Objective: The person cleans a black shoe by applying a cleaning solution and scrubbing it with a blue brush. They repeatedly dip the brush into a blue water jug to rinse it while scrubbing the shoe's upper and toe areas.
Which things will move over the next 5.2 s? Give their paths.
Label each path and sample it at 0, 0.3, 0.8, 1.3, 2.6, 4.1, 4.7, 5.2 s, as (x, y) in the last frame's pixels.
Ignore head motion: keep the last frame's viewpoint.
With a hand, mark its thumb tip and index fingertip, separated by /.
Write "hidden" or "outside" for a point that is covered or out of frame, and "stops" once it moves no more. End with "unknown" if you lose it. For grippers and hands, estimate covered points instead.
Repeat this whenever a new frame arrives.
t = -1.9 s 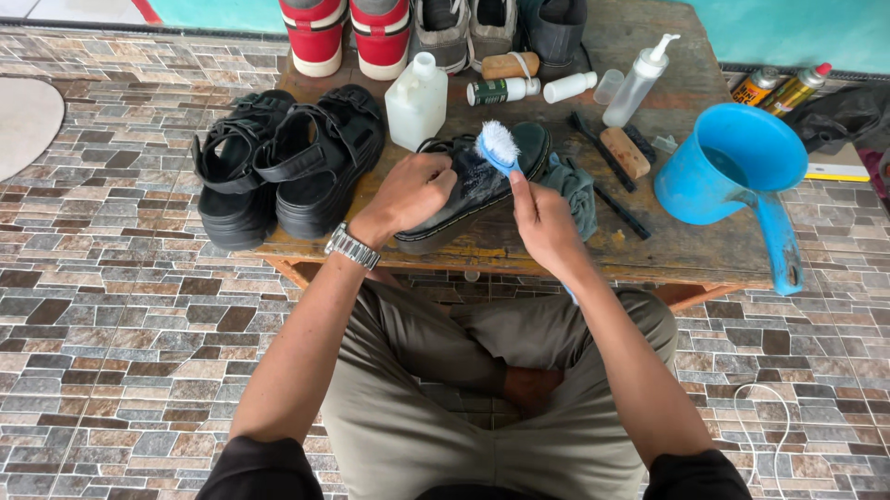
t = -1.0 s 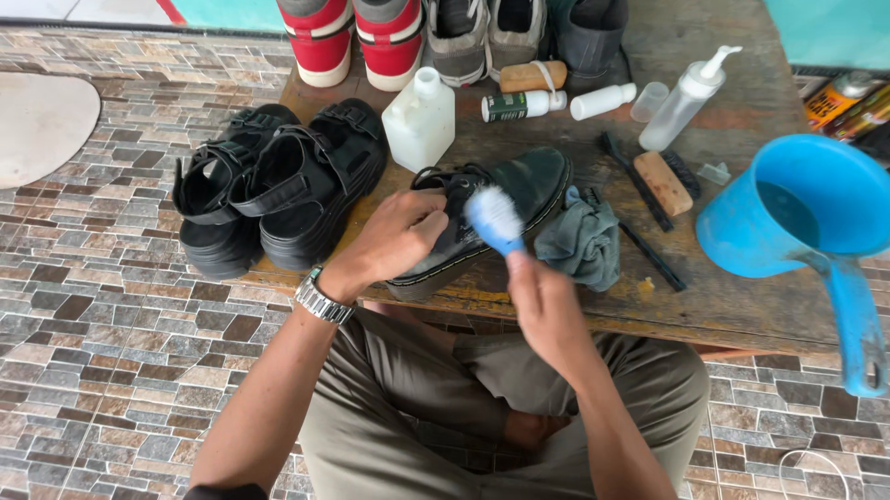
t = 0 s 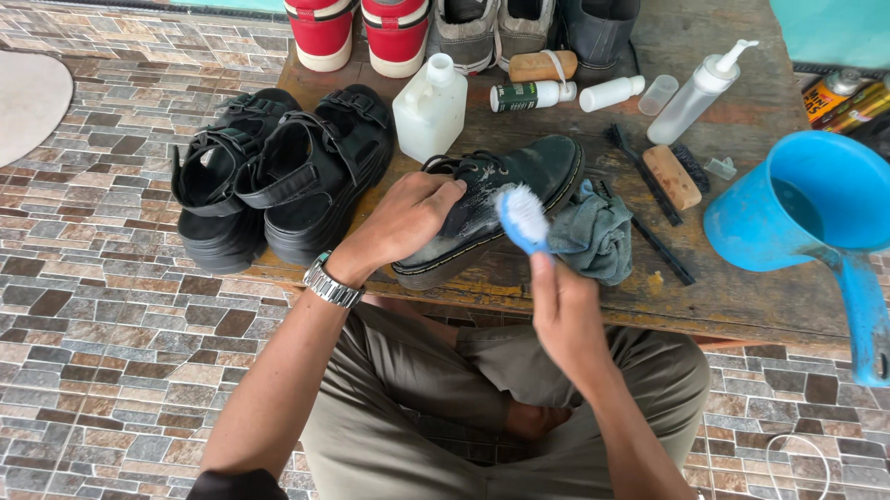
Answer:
black lace-up leather shoe: (484, 208) (484, 202) (482, 202) (487, 208) (490, 207) (477, 222) (473, 215) (476, 225)
blue brush with white bristles: (535, 244) (505, 269) (502, 275) (498, 267) (498, 272) (529, 258) (600, 217) (568, 244)
left hand: (453, 180)/(445, 220) (447, 175)/(438, 214) (445, 177)/(441, 218) (459, 183)/(456, 226) (461, 187)/(453, 224) (474, 206)/(457, 226) (465, 202)/(441, 169) (463, 211)/(445, 175)
right hand: (535, 259)/(527, 309) (513, 284)/(518, 330) (509, 288)/(510, 335) (499, 288)/(514, 323) (507, 283)/(513, 339) (533, 271)/(522, 309) (599, 233)/(577, 249) (573, 255)/(569, 296)

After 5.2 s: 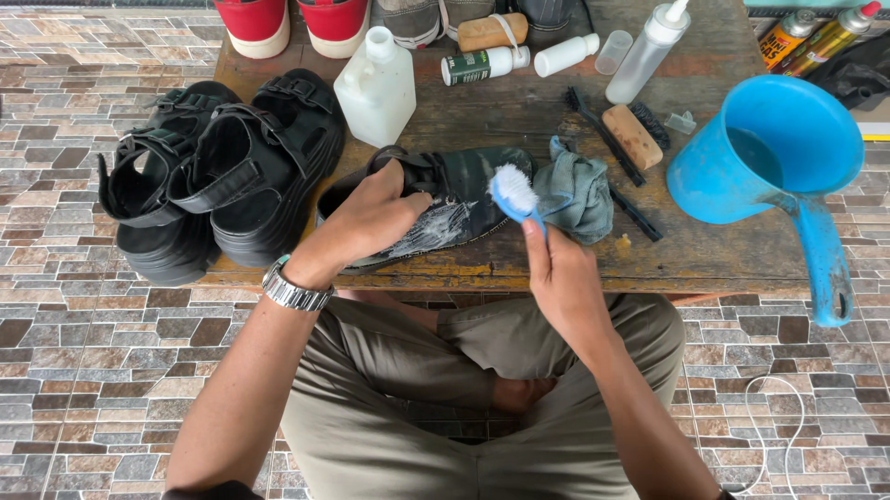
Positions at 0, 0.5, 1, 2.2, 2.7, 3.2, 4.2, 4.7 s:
blue brush with white bristles: (530, 215) (523, 205) (494, 196) (503, 169) (518, 189) (536, 175) (539, 183) (523, 211)
right hand: (535, 226)/(536, 268) (532, 212)/(541, 260) (499, 202)/(514, 253) (505, 171)/(512, 221) (518, 191)/(527, 243) (539, 175)/(547, 225) (536, 183)/(547, 236) (517, 226)/(537, 259)

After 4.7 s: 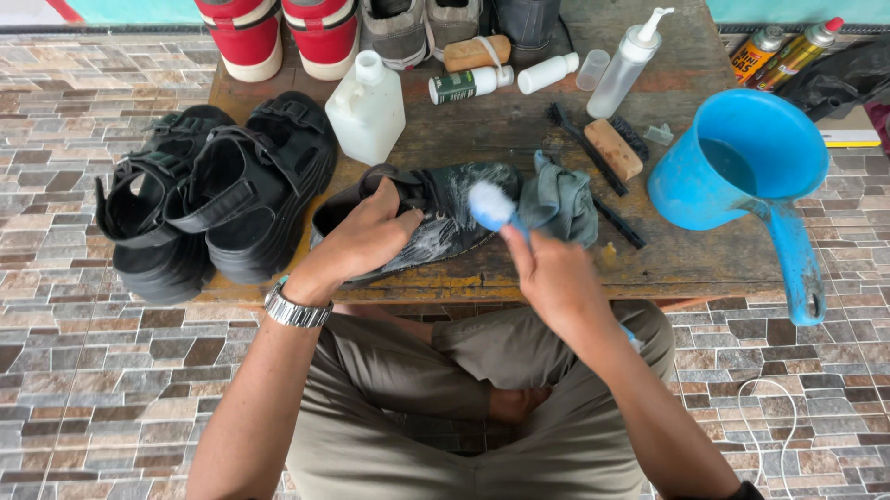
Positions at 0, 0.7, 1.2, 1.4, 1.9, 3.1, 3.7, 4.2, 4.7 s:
blue brush with white bristles: (510, 224) (515, 222) (518, 227) (532, 220) (518, 217) (486, 179) (540, 178) (537, 206) (523, 222)
left hand: (404, 209)/(382, 172) (403, 208)/(383, 173) (401, 209)/(381, 171) (403, 209)/(383, 171) (402, 208)/(380, 170) (404, 213)/(383, 174) (409, 210)/(384, 169) (413, 207)/(385, 169) (427, 216)/(392, 164)
right hand: (505, 238)/(526, 269) (511, 229)/(525, 274) (516, 238)/(534, 272) (525, 234)/(542, 267) (516, 227)/(524, 268) (490, 179)/(509, 231) (535, 188)/(554, 228) (529, 215)/(547, 251) (521, 226)/(530, 278)

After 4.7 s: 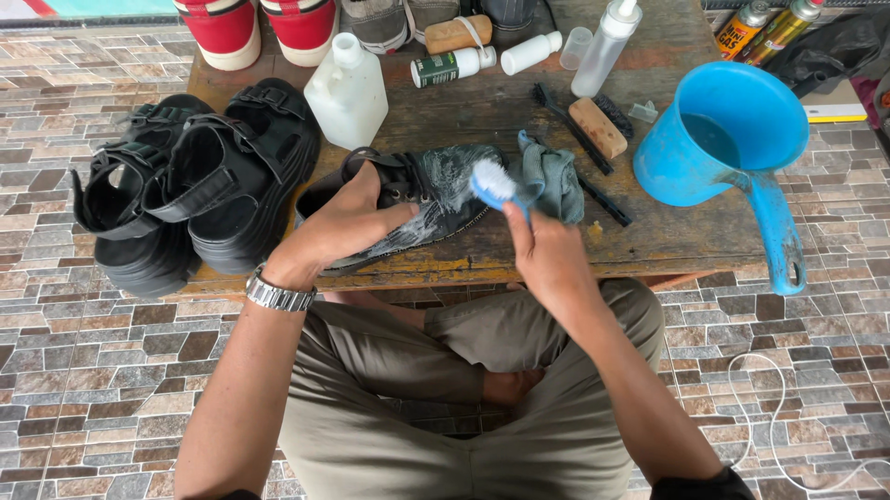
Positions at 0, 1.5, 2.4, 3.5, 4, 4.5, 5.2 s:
blue brush with white bristles: (510, 201) (485, 246) (511, 208) (744, 163) (745, 121) (732, 121) (836, 111)
left hand: (412, 197)/(376, 147) (404, 194)/(397, 190) (420, 182)/(407, 185) (421, 185)/(403, 182) (404, 196)/(377, 197) (406, 195)/(380, 197) (414, 191)/(386, 196)
right hand: (508, 206)/(519, 258) (485, 257)/(491, 292) (510, 215)/(511, 258) (740, 184)/(739, 148) (746, 125)/(757, 135) (734, 128)/(760, 154) (823, 123)/(829, 123)

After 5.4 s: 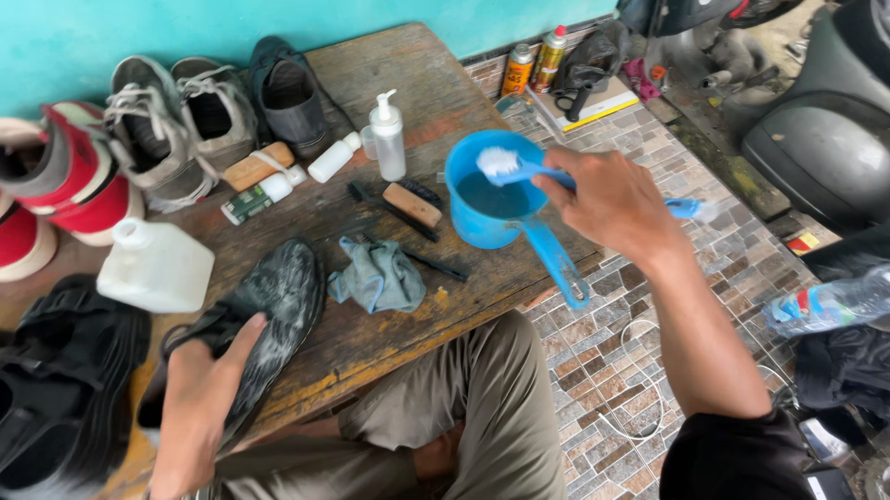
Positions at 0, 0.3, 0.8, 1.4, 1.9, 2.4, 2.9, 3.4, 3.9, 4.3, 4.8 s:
black lace-up leather shoe: (243, 337) (244, 342) (227, 373) (242, 366) (236, 366) (236, 364) (247, 344) (250, 336) (246, 331) (247, 333) (226, 344)
blue brush with white bristles: (540, 174) (542, 167) (379, 296) (337, 315) (325, 329) (334, 321) (330, 317) (314, 336) (286, 369) (304, 326) (308, 328)
left hand: (260, 316)/(257, 337) (264, 320)/(205, 363) (216, 352)/(211, 358) (223, 343)/(212, 361) (225, 340)/(203, 361) (223, 331)/(216, 357) (239, 299)/(242, 324) (210, 282)/(231, 303) (190, 281)/(225, 300) (205, 298)/(228, 314) (234, 386)/(226, 355)
right hand: (539, 183)/(538, 174) (543, 182)/(554, 174) (379, 314)/(406, 331) (333, 331)/(379, 352) (318, 351)/(357, 381) (332, 338)/(356, 368) (331, 330)/(364, 361) (312, 359)/(342, 382) (285, 390)/(322, 414) (303, 349)/(338, 381) (307, 335)/(347, 369)

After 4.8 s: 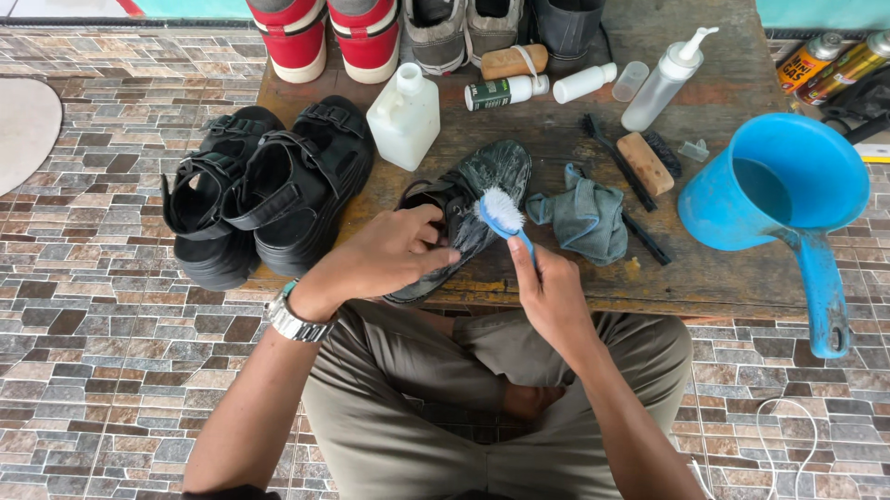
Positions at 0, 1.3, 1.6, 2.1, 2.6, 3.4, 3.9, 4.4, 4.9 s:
black lace-up leather shoe: (459, 215) (465, 211) (467, 209) (456, 200) (439, 201) (451, 194) (449, 189) stops
blue brush with white bristles: (517, 236) (515, 251) (532, 249) (497, 256) (503, 227) (516, 220) (487, 245) (482, 254) (483, 257)
left hand: (459, 255)/(445, 225) (455, 252)/(456, 210) (452, 296)/(438, 235) (438, 274)/(431, 266) (424, 264)/(406, 260) (430, 260)/(420, 256) (429, 261)/(419, 252) stops
right hand: (516, 242)/(531, 290) (512, 262)/(512, 308) (531, 257)/(540, 305) (491, 272)/(501, 315) (498, 240)/(513, 283) (514, 234)/(520, 277) (477, 263)/(491, 293) (477, 268)/(498, 310) (472, 272)/(497, 312)

